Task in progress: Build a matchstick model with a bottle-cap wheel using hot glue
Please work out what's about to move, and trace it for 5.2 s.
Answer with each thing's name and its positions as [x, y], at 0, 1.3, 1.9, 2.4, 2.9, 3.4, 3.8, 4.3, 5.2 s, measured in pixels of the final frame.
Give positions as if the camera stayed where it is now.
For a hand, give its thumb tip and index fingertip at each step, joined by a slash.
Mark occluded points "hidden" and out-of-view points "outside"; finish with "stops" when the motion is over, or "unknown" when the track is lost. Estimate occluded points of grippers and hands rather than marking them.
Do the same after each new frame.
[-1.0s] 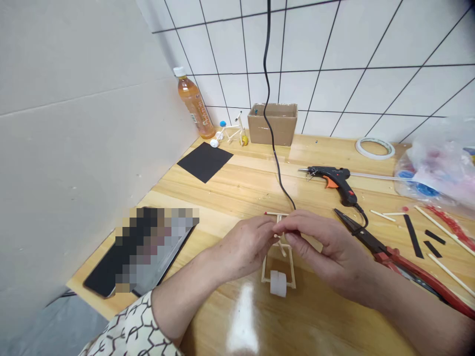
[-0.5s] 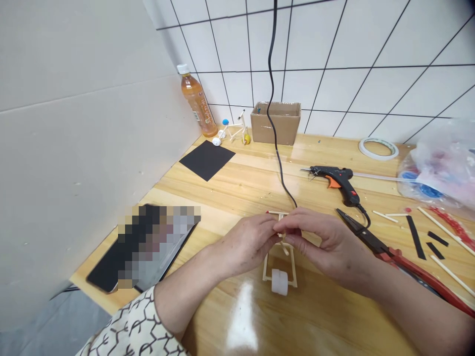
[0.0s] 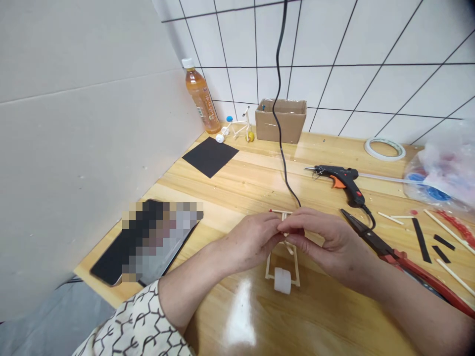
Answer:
left hand: [284, 233]/[293, 234] [271, 238]/[289, 235] [272, 241]/[277, 243] [272, 241]/[275, 244] [271, 239]/[280, 241] [272, 237]/[282, 239] [275, 233]/[286, 231] [282, 235]/[292, 235] [283, 234]/[290, 236]
right hand: [291, 234]/[278, 236] [293, 236]/[286, 231] [295, 235]/[289, 230] [293, 236]/[287, 232] [296, 238]/[287, 233] [295, 238]/[285, 232] [297, 238]/[286, 231] [295, 237]/[283, 231] [298, 229]/[291, 224]

